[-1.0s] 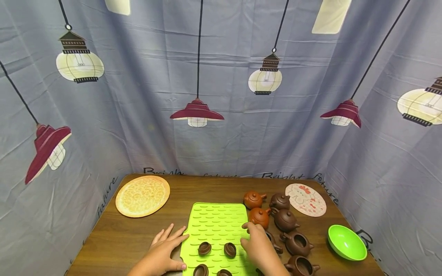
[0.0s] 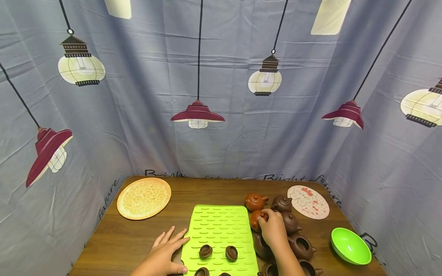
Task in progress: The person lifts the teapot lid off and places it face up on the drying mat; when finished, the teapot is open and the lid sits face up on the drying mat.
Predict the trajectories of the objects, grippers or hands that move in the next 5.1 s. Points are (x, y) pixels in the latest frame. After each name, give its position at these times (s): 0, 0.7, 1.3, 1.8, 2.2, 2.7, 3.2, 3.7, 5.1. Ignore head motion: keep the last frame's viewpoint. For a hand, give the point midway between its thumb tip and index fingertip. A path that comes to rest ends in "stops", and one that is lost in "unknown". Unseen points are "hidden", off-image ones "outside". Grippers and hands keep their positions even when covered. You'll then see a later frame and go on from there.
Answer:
orange clay teapot lid: (261, 217) (262, 217) (261, 216) (249, 212) (237, 215) (227, 218) (212, 223) (206, 227) (205, 229)
right hand: (265, 215) (267, 216) (268, 215) (256, 214) (245, 217) (233, 220) (219, 224) (212, 229) (214, 231)

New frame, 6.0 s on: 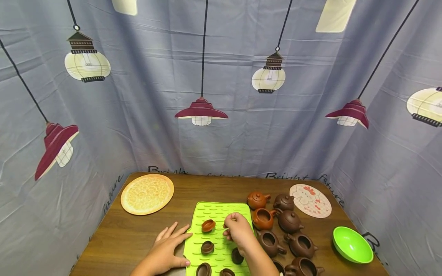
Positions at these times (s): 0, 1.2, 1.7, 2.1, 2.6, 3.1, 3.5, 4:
dark brown teapot lid: (290, 218) (289, 215) (290, 217) (289, 216) (289, 215) (287, 211) (281, 207) (272, 205)
right hand: (230, 222) (289, 210) (296, 212) (298, 216) (298, 216) (296, 212) (289, 209) (281, 208)

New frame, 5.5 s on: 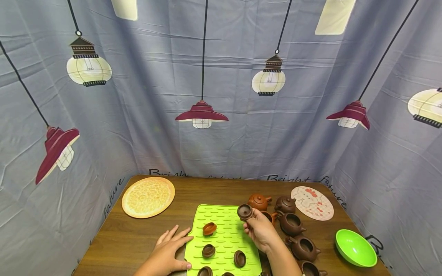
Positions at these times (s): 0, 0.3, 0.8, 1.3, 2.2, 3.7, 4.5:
dark brown teapot lid: (244, 212) (239, 220) (233, 228) (232, 231) stops
right hand: (248, 214) (244, 224) (240, 230) (238, 232) (241, 225) (260, 197) (262, 199)

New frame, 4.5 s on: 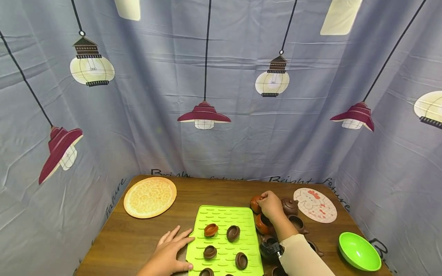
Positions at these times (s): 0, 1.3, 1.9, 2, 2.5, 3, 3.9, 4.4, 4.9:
small orange clay teapot lid: (259, 199) (256, 193) (251, 194) (250, 194) (244, 193) (229, 198) (216, 209) (214, 213) (214, 212)
right hand: (264, 201) (261, 194) (257, 195) (256, 195) (249, 195) (234, 199) (221, 211) (219, 215) (220, 216)

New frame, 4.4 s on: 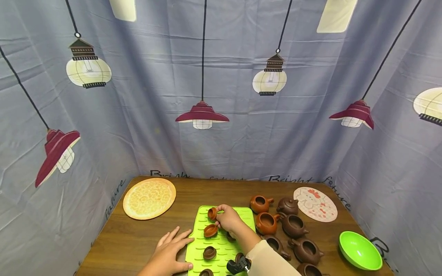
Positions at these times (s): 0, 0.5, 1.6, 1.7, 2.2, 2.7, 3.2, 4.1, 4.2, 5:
right hand: (219, 216) (219, 216) (225, 211) (226, 210) (230, 206) (252, 201) (278, 198) (298, 200) stops

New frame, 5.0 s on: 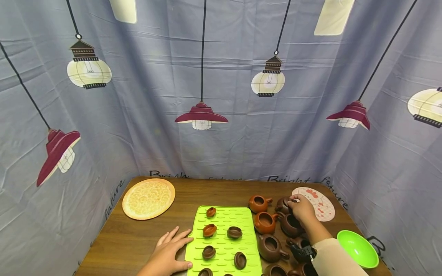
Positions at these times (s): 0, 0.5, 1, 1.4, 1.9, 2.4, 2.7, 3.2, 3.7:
small dark brown teapot lid: (287, 202) (292, 199) (293, 198) (290, 197) (273, 194) (256, 195) (248, 197) (239, 204) hidden
right hand: (295, 202) (299, 200) (297, 200) (294, 198) (277, 195) (258, 197) (251, 200) (243, 204) unknown

